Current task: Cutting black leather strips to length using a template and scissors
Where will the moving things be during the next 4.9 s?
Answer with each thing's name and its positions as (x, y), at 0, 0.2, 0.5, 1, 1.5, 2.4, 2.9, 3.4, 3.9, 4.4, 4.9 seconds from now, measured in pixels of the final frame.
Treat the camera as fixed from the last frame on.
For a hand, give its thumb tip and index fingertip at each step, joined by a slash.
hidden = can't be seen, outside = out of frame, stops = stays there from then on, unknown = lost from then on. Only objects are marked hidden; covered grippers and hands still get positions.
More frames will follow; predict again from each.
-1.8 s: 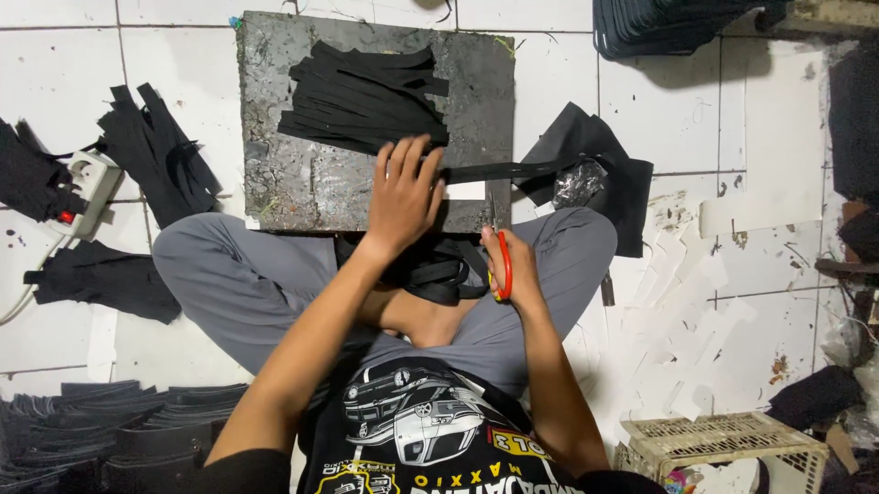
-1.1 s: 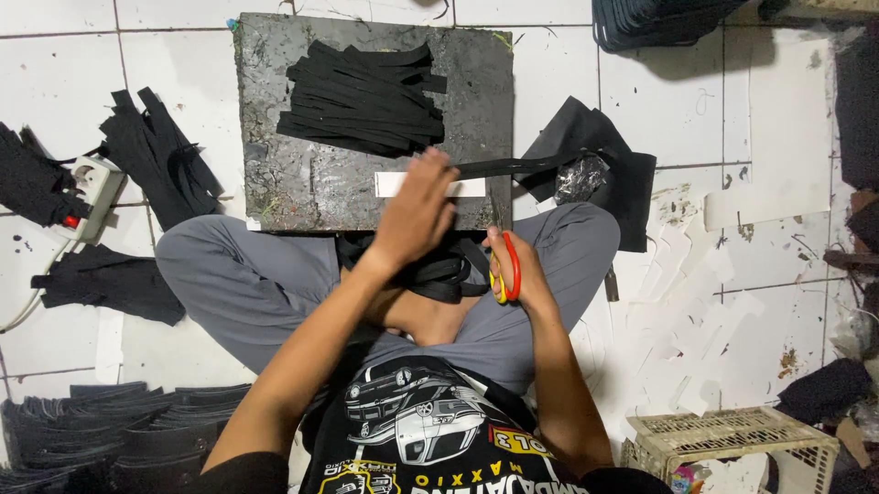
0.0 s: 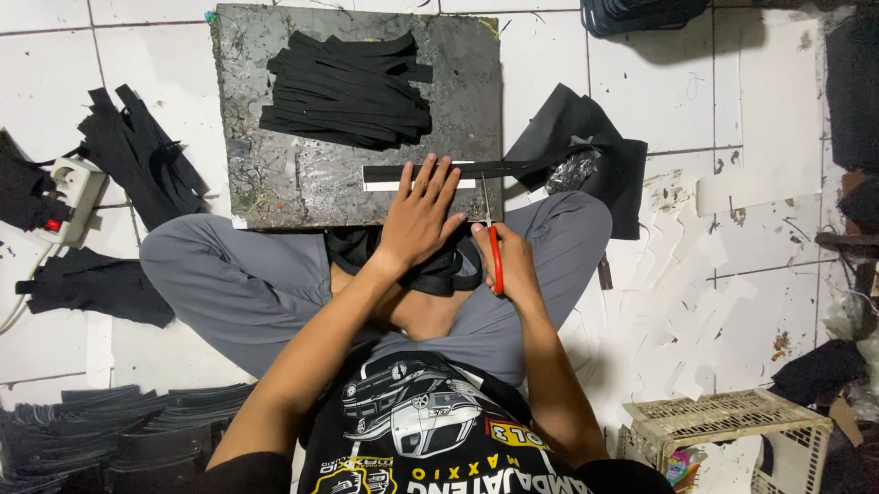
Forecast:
scissors with red and yellow handles: (492, 236) (491, 235) (492, 236) (488, 234) (483, 234) (439, 231) (441, 228) (483, 239) (470, 234) (474, 231) (487, 225)
black leather strip: (494, 169) (492, 169) (491, 168) (488, 168) (481, 164) (448, 167) (489, 154) (489, 154) (475, 166) (463, 152) (463, 152)
short black leather strip: hidden hidden hidden hidden hidden hidden (348, 181) (366, 120) hidden hidden hidden
left hand: (465, 213)/(458, 168) (465, 215)/(459, 170) (464, 213)/(461, 170) (463, 214)/(459, 170) (450, 194)/(442, 151) (408, 171)/(405, 180) (415, 174)/(408, 184) (391, 102)/(377, 104) (445, 200)/(448, 167) (435, 211)/(431, 175) (446, 206)/(439, 170)
right hand: (477, 228)/(480, 244) (478, 228)/(481, 246) (479, 230)/(481, 244) (473, 227)/(475, 242) (469, 228)/(468, 240) (426, 225)/(425, 239) (428, 218)/(429, 234) (473, 226)/(467, 243) (459, 222)/(457, 241) (460, 223)/(461, 247) (477, 210)/(469, 224)

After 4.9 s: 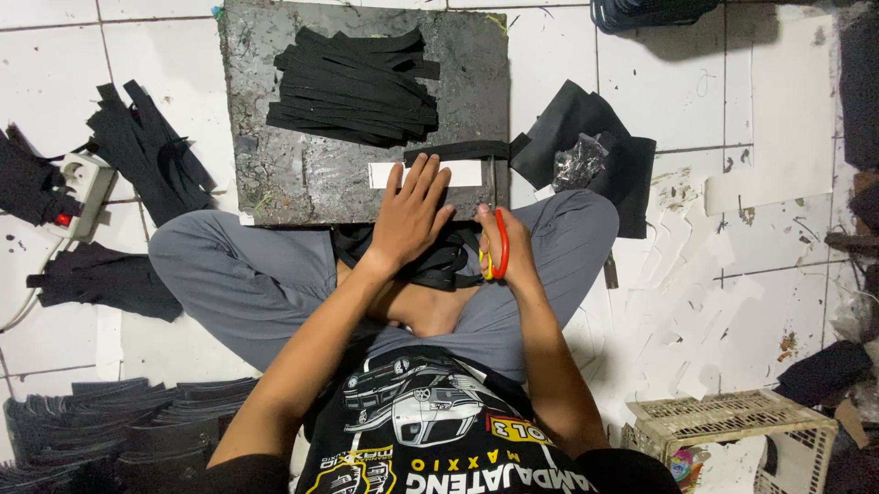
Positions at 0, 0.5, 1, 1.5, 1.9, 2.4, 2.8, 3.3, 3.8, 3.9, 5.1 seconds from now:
scissors with red and yellow handles: (496, 224) (501, 232) (497, 236) (479, 242) (484, 240) (493, 231) (492, 232) (491, 231) (477, 235) (459, 235) (437, 224)
black leather strip: (472, 150) (472, 154) (468, 170) (452, 177) (452, 173) (449, 174) (450, 173) (451, 172) (445, 174) (439, 173) (422, 178)
left hand: (454, 205)/(447, 168) (468, 207)/(471, 167) (464, 211)/(461, 169) (436, 212)/(430, 174) (457, 214)/(448, 169) (454, 214)/(444, 171) (453, 212)/(444, 169) (454, 211)/(445, 168) (442, 193)/(432, 156) (435, 177)/(429, 148) (414, 169)/(406, 176)
right hand: (486, 209)/(477, 223) (491, 223)/(482, 236) (485, 232)/(485, 252) (467, 239)/(469, 255) (472, 234)/(472, 248) (479, 229)/(478, 247) (478, 227)/(477, 243) (476, 227)/(477, 238) (463, 233)/(467, 238) (447, 235)/(449, 239) (425, 221)/(429, 240)

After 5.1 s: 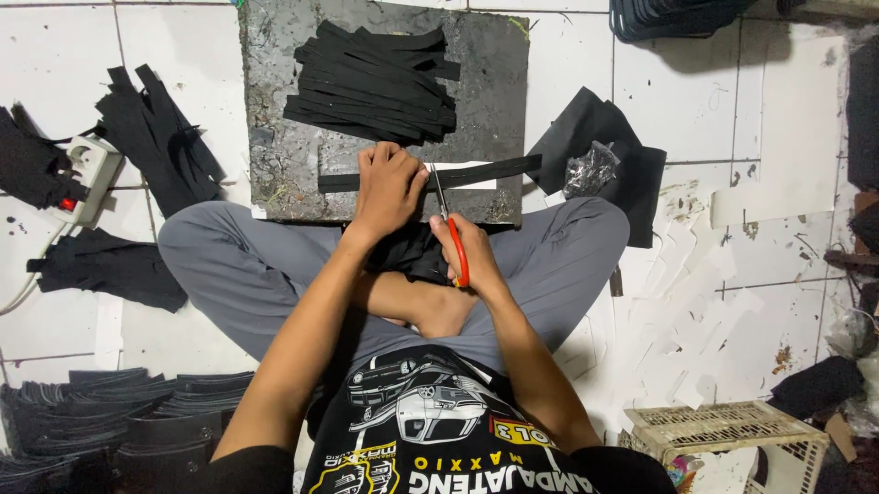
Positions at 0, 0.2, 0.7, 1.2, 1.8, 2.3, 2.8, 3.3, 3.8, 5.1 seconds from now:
scissors with red and yellow handles: (449, 225) (449, 226) (449, 226) (450, 223) (449, 225) (508, 223) (469, 236) (493, 236) (487, 236) (508, 246)
black leather strip: (437, 178) (436, 179) (437, 178) (438, 179) (496, 162) (496, 162) (459, 172) (447, 175) stops
short black leather strip: hidden hidden hidden hidden (361, 181) (402, 87) hidden hidden hidden hidden
left hand: (430, 169)/(421, 175) (428, 168)/(420, 175) (428, 171)/(420, 177) (427, 170)/(420, 175) (427, 166)/(418, 172) (435, 90)/(430, 76) (458, 212)/(449, 169) (446, 213)/(435, 171) (468, 212)/(459, 166) (470, 210)/(462, 164)
right hand: (438, 222)/(440, 241) (438, 220)/(439, 240) (438, 219)/(437, 239) (438, 218)/(436, 236) (437, 220)/(436, 238) (494, 212)/(495, 239) (455, 230)/(459, 248) (480, 230)/(481, 245) (473, 229)/(476, 243) (497, 240)/(492, 255)

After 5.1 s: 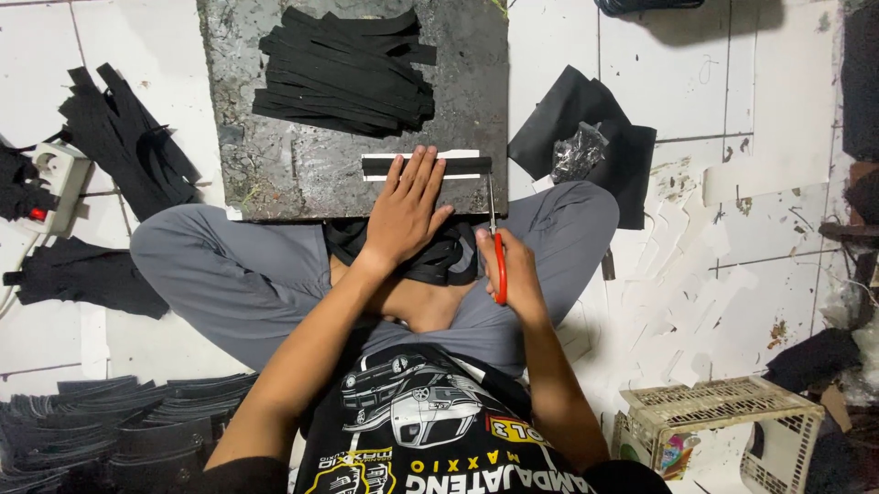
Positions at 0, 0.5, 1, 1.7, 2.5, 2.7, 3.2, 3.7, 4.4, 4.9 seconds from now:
scissors with red and yellow handles: (496, 240) (497, 241) (491, 236) (487, 236) (465, 253) (467, 253) (470, 249) (468, 249) (462, 249) (459, 250)
black leather strip: (427, 166) (427, 165) (425, 165) (424, 166) (416, 184) (422, 188) (434, 207) (433, 208) (429, 207) (421, 207)
left hand: (455, 205)/(445, 157) (455, 205)/(446, 158) (454, 204)/(445, 158) (451, 203)/(442, 157) (434, 168)/(436, 178) (430, 174)/(432, 183) (440, 192)/(445, 201) (442, 196)/(447, 203) (439, 197)/(442, 200) (431, 188)/(435, 196)
right hand: (484, 234)/(480, 250) (482, 233)/(481, 254) (477, 228)/(477, 249) (474, 226)/(476, 245) (456, 250)/(448, 253) (455, 250)/(449, 251) (455, 245)/(449, 243) (457, 242)/(448, 241) (452, 240)/(445, 245) (445, 241)/(444, 249)

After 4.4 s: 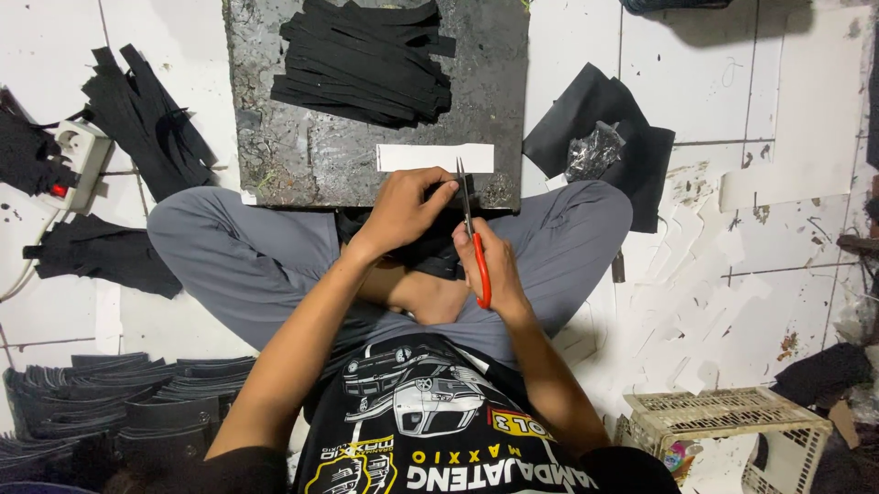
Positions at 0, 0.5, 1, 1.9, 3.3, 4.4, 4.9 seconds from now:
scissors with red and yellow handles: (472, 237) (469, 239) (497, 216) (522, 170) stops
black leather strip: (439, 199) (432, 199) (330, 143) (394, 140) hidden hidden hidden
left hand: (450, 188)/(453, 192) (443, 179)/(447, 188) (395, 131)/(385, 134) (376, 144)/(372, 142) (390, 134)/(383, 111) (510, 247)/(524, 231) (601, 412)/(658, 412)
right hand: (462, 233)/(454, 238) (455, 234)/(453, 241) (480, 213)/(504, 203) (426, 157)/(427, 147) (397, 102)/(395, 26) (434, 81)/(435, 53) (463, 219)/(455, 217)

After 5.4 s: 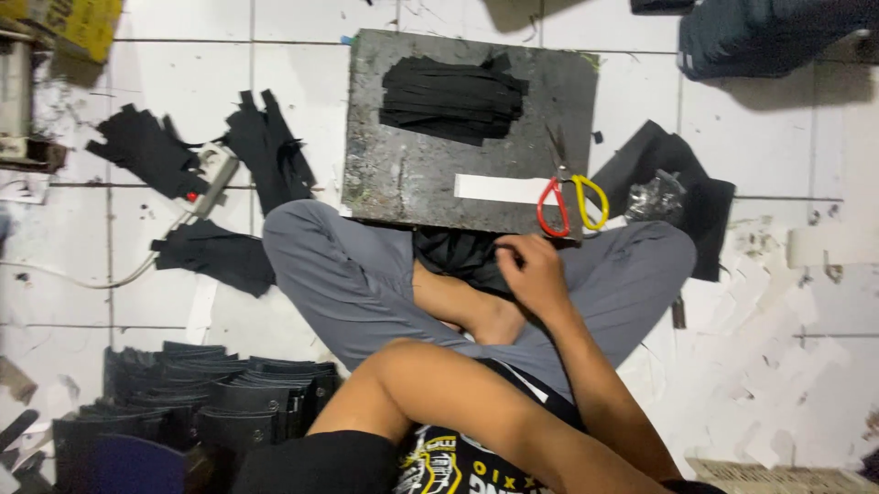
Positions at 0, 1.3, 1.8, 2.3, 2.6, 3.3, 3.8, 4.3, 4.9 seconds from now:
scissors with red and yellow handles: (569, 187) (555, 195) (555, 146) (550, 131) stops
long black leather strap: (457, 258) (466, 269) (460, 264) (448, 267) (478, 259) (438, 261) (443, 220) (469, 210) (511, 264)
left hand: (611, 351)/(647, 349) (400, 268)/(419, 260) (401, 253)/(419, 246) (418, 238)/(440, 233) (436, 261)/(443, 260) (436, 245)/(433, 251) (282, 186)/(284, 194) (316, 175)/(321, 186) (505, 237)/(511, 227)
right hand: (504, 253)/(497, 245) (551, 229)/(570, 201) (565, 174)/(574, 144) (464, 261)/(459, 267) (517, 240)/(522, 240) (454, 256)/(455, 246) (608, 240)/(617, 260) (623, 232)/(627, 255) (529, 237)/(526, 238)

